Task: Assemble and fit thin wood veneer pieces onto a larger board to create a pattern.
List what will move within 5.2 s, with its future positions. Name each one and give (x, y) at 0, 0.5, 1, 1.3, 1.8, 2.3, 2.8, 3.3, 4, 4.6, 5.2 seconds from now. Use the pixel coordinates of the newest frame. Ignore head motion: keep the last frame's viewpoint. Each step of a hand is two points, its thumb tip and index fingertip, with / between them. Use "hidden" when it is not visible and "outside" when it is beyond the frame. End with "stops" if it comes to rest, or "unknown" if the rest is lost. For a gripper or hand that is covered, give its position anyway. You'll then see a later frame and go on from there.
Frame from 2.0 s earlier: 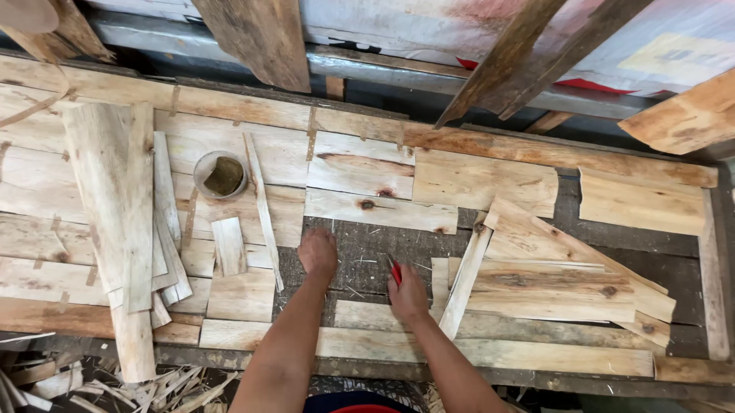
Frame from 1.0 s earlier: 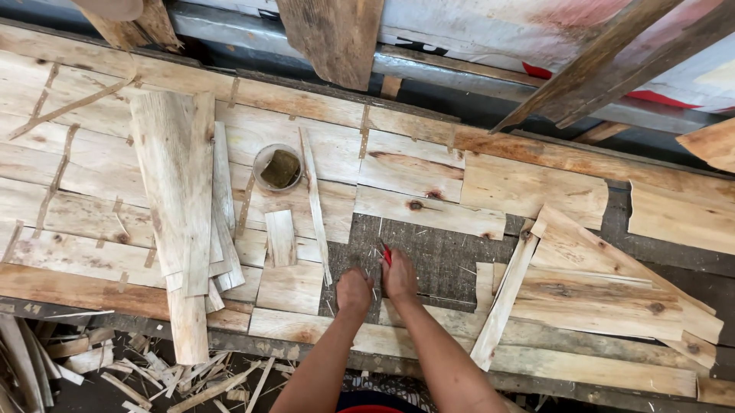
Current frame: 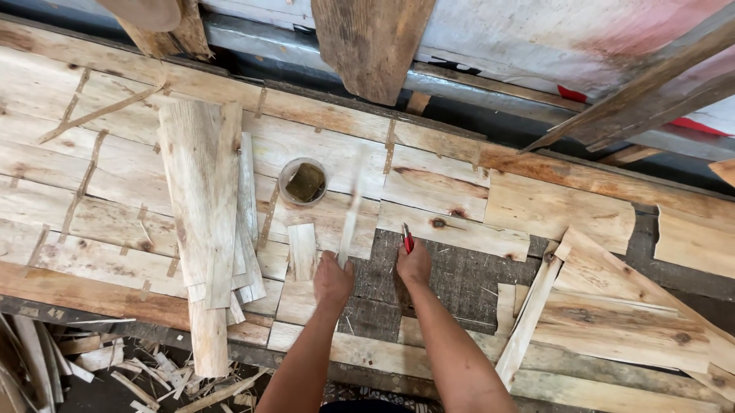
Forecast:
red utility knife: (408, 241) (398, 262) (388, 271) (399, 271) (458, 310) (468, 323) (504, 291) (497, 288) (481, 361) (470, 385) (552, 342)
very thin long veneer sliver: (353, 212) (298, 221) (303, 205) (279, 210) (288, 207) (392, 238) (420, 258) (426, 279) (454, 378) hidden hidden
small rectangular veneer offcut: (302, 251) (302, 251) (295, 245) (301, 245) (312, 254) (402, 290) (431, 307) (437, 327) outside outside hidden
left hand: (349, 262)/(333, 258) (316, 262)/(314, 262) (319, 259)/(305, 259) (316, 264)/(283, 266) (314, 269)/(310, 274) (395, 307)/(391, 306) (424, 324)/(417, 321) (428, 343)/(426, 330) outside/(416, 404) outside (471, 365)/(463, 355)
right hand: (402, 242)/(409, 242) (395, 265)/(399, 252) (386, 271)/(387, 265) (398, 272)/(401, 264) (456, 310)/(459, 302) (470, 328)/(470, 318) (500, 292)/(505, 287) (494, 291)/(497, 287) (467, 372)/(465, 368) (454, 393)/(466, 396) (521, 346)/(552, 348)

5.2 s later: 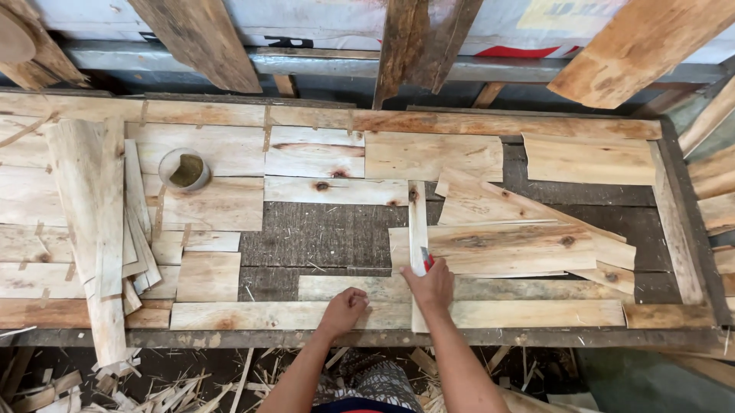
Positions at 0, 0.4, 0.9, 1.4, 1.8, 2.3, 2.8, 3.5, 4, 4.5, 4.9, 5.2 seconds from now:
red utility knife: (427, 262) (423, 266) (410, 267) (325, 254) (280, 255) (285, 255) (349, 251) (488, 198) (496, 189) (487, 157) (422, 179) (425, 173)
narrow veneer strip with a dark knot at one end: (419, 252) (420, 257) (407, 255) (326, 241) (255, 226) (213, 228) stops
long pale veneer plank with an angled end: (527, 206) (527, 206) (527, 206) (527, 206) (527, 206) (527, 206) (527, 206) (527, 206) (529, 207) (535, 170) (450, 209) (391, 225)
left hand: (366, 301)/(363, 296) (373, 291)/(369, 287) (376, 287)/(373, 284) (315, 255)/(323, 255) (237, 246)/(240, 239) (213, 242)/(194, 226) (310, 250)/(313, 240) (434, 217)/(430, 212) (441, 225)/(437, 216) (447, 218)/(436, 210) (401, 216)/(407, 218) (380, 227)/(386, 233)
right hand: (400, 271)/(432, 268) (411, 271)/(431, 265) (399, 267)/(418, 260) (313, 255)/(335, 244) (271, 255)/(282, 236) (276, 257)/(284, 248) (343, 247)/(349, 240) (486, 197)/(491, 187) (493, 194)/(499, 189) (487, 157)/(491, 152) (417, 180)/(423, 180) (412, 170)/(413, 178)

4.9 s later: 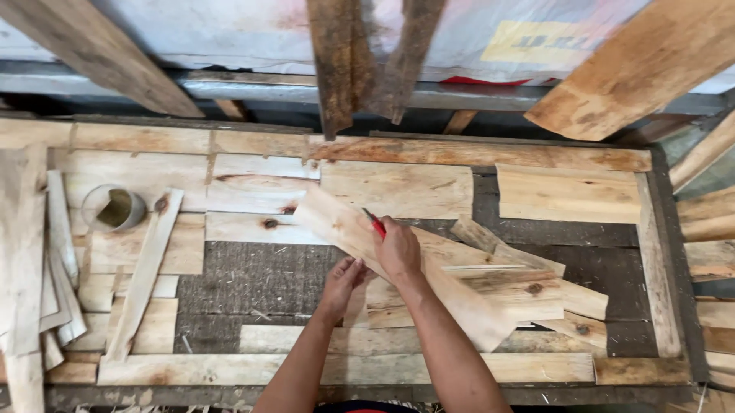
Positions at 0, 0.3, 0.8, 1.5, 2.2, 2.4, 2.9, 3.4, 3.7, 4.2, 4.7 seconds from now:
red utility knife: (378, 226) (385, 216) (336, 252) (352, 244) (386, 236) (386, 235) (320, 246) (278, 278) (293, 266) (302, 262) (300, 264)
long pale veneer plank with an angled end: (404, 266) (344, 273) (282, 285) (302, 282) (297, 281) (297, 282) (296, 289) (299, 281) (311, 270) (322, 267) (319, 266)
left hand: (359, 260)/(366, 262) (336, 271)/(344, 275) (282, 275)/(281, 269) (276, 270)/(269, 244) (275, 260)/(265, 235) (274, 262)/(265, 236) (251, 257)/(244, 238) (244, 287)/(251, 264) (256, 284)/(258, 257) (265, 284)/(264, 257) (268, 278)/(266, 257)
right hand: (372, 228)/(380, 226) (369, 213)/(372, 220) (331, 247)/(340, 244) (337, 243)/(349, 242) (375, 233)/(382, 231) (374, 233)/(381, 231) (308, 244)/(318, 239) (280, 305)/(279, 263) (292, 291)/(294, 250) (301, 287)/(304, 246) (302, 289)/(301, 248)

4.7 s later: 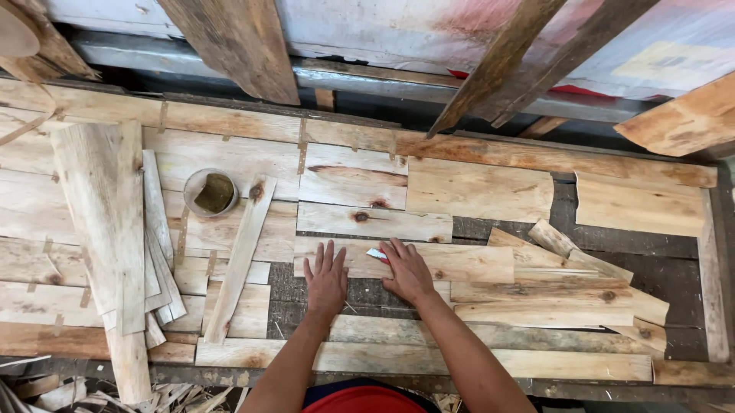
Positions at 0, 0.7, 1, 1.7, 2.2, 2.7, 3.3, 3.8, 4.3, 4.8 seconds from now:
red utility knife: (381, 257) (426, 253) (417, 284) (411, 261) (380, 259) (377, 251) (373, 247) (373, 247) (375, 248) (397, 258)
long pale veneer plank with an angled end: (403, 260) (396, 254) (397, 245) (395, 290) (409, 282) (407, 267) (403, 262) stops
left hand: (345, 270)/(343, 248) (345, 259)/(340, 259) (345, 266)/(340, 272) (352, 266)/(357, 266) (350, 272)/(351, 271) (334, 272)/(324, 265) (335, 278)/(324, 248) (337, 279)/(324, 249) (339, 280)/(324, 251) (356, 278)/(344, 249)
right hand: (383, 282)/(383, 241) (413, 255)/(423, 247) (430, 246)/(430, 246) (403, 267)/(405, 259) (374, 297)/(382, 243) (382, 285)/(380, 236) (379, 281)/(376, 234) (379, 281)/(376, 233) (381, 279)/(378, 235) (394, 266)/(400, 243)

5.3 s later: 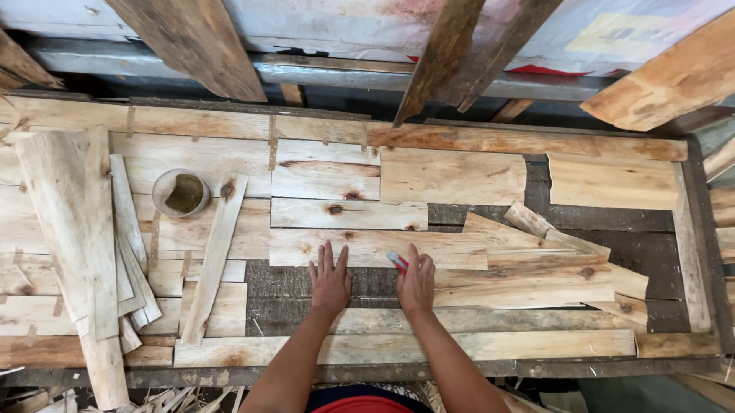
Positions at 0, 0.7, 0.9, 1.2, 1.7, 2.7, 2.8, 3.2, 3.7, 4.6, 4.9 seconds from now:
red utility knife: (400, 263) (447, 263) (471, 263) (446, 259) (426, 258) (428, 264) (428, 266) (435, 266) (449, 254) (442, 248) (442, 246)
wide veneer plank with a dark streak and knot: (521, 280) (570, 285) (589, 283) (575, 280) stops
left hand: (350, 274)/(344, 244) (359, 272)/(345, 247) (366, 267)/(345, 246) (404, 258)/(391, 233) (413, 256)/(406, 232) (416, 267)/(407, 231) (415, 267)/(408, 232) (417, 264)/(413, 234) (417, 266)/(418, 238) (421, 258)/(423, 236) (420, 258)/(423, 236)
right hand: (399, 273)/(413, 244) (448, 276)/(459, 246) (469, 275)/(481, 250) (446, 268)/(452, 248) (425, 268)/(434, 243) (425, 272)/(432, 247) (425, 272)/(433, 248) (428, 271)/(439, 253) (446, 262)/(455, 243) (438, 265)/(450, 239) (436, 263)/(450, 237)

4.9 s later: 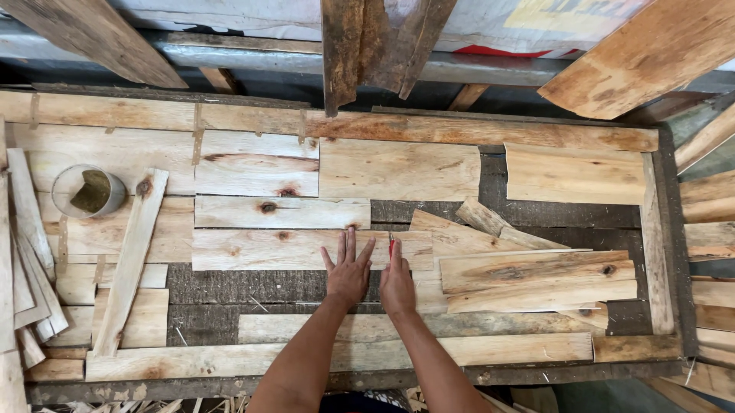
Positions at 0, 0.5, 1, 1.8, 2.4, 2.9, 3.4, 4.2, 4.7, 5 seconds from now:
red utility knife: (392, 249) (390, 243) (387, 247) (381, 248) (377, 245) (377, 245) (377, 244) (378, 252) (379, 258) (379, 262)
right hand: (386, 267)/(400, 238) (383, 268)/(396, 235) (381, 273)/(395, 242) (377, 275)/(389, 242) (373, 269)/(384, 237) (372, 268)/(383, 237) (372, 267)/(384, 237) (373, 280)/(386, 246) (373, 285)/(385, 252) (371, 290)/(386, 258)

